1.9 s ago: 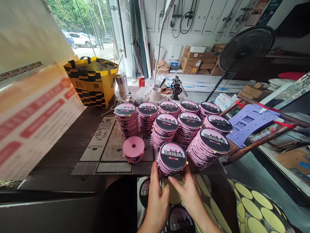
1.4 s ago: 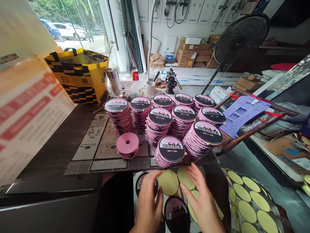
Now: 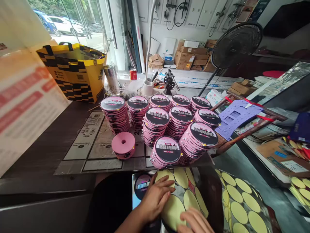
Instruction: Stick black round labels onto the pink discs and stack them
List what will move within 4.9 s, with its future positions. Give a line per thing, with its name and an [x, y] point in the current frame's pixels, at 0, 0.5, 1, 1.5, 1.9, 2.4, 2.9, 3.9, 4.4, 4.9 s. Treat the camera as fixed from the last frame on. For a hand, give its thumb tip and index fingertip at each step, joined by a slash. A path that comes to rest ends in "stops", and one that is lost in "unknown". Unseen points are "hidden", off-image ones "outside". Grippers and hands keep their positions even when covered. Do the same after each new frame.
pink disc: [123, 142] [123, 145] [141, 176] [150, 194] [152, 194] [151, 194] [150, 195] [147, 194] [168, 152] [165, 150]
black round label: hidden hidden hidden [148, 198] [150, 198] [150, 197] [149, 198] [146, 196] [167, 152] [165, 150]
label backing sheet with yellow circles: [172, 199] [169, 216] [169, 216] [169, 216] [169, 216] [169, 216] [169, 216] [169, 216] [160, 196] [161, 192]
left hand: [170, 193]/[179, 191] [121, 151]/[111, 141] [133, 183]/[127, 164] [141, 225]/[139, 177] [144, 230]/[140, 175] [148, 215]/[140, 175] [146, 217]/[140, 175] unknown

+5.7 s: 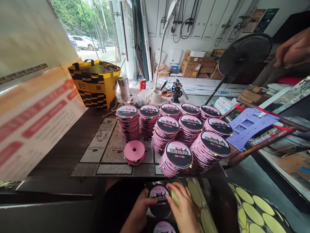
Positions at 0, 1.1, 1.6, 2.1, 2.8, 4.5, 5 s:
pink disc: [134, 150] [134, 150] [133, 153] [150, 182] [164, 205] [164, 204] [165, 207]
black round label: [160, 200] hidden hidden hidden [166, 206] [164, 205] [165, 208]
label backing sheet with yellow circles: [183, 206] [175, 205] [184, 220] stops
left hand: [158, 201]/[160, 187] [153, 184]/[154, 188] [132, 161]/[124, 152] [146, 186]/[139, 170] [157, 228]/[154, 183] [163, 227]/[155, 184] [158, 207]/[152, 184]
right hand: [170, 194]/[167, 188] [168, 208]/[162, 213] unknown

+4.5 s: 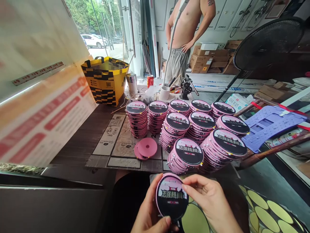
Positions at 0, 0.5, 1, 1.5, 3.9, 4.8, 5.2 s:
pink disc: [172, 196] [173, 199] [193, 148] stops
pink disc: [147, 147] [147, 147] [147, 147] [147, 147] [161, 179] [173, 207] [174, 209]
black round label: [172, 197] [173, 200] [193, 148] stops
black round label: [167, 217] [167, 217] [167, 217] [167, 217] [169, 206] [175, 210] [176, 212]
label backing sheet with yellow circles: [193, 214] [193, 214] [185, 201] [187, 208] [197, 212] stops
left hand: [172, 217]/[163, 177] [166, 199]/[160, 177] [158, 197]/[149, 182] [169, 216]/[169, 204] [151, 180]/[149, 170] [166, 232]/[165, 182] outside/[169, 183]
right hand: [181, 186]/[182, 187] [189, 192]/[185, 178] [203, 143]/[200, 137] [198, 183]/[193, 173] [183, 194]/[180, 192] [181, 192]/[182, 192] [182, 194]/[183, 193]

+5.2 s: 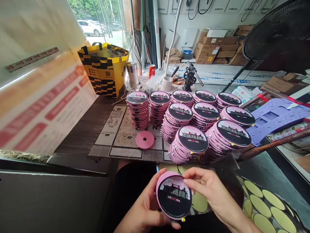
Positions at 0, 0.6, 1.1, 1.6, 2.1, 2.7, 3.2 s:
pink disc: [173, 194] [173, 194] [174, 194] [174, 194] [174, 195] [174, 192] [177, 188]
black round label: [174, 197] [174, 197] [176, 197] [175, 197] [175, 197] [174, 193] [176, 189]
left hand: [175, 228]/[168, 171] [173, 219]/[168, 171] [175, 222]/[169, 170] [175, 222]/[169, 170] [175, 221]/[168, 171] [175, 213]/[167, 170] [163, 183]/[161, 162]
right hand: [181, 181]/[182, 180] [180, 181]/[181, 180] [182, 179]/[182, 179] [181, 179]/[182, 180] [182, 182]/[182, 181] [184, 177]/[180, 179] [192, 180]/[187, 167]

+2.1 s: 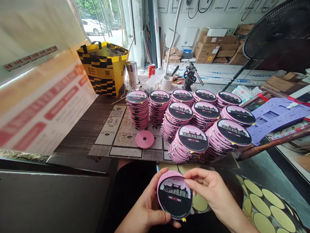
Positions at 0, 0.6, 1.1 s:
pink disc: [174, 194] [174, 192] [176, 188]
black round label: [175, 197] [174, 192] [176, 189]
left hand: [175, 220]/[168, 170] [175, 212]/[167, 170] [163, 182]/[161, 162]
right hand: [182, 181]/[182, 181] [184, 177]/[180, 178] [193, 179]/[187, 166]

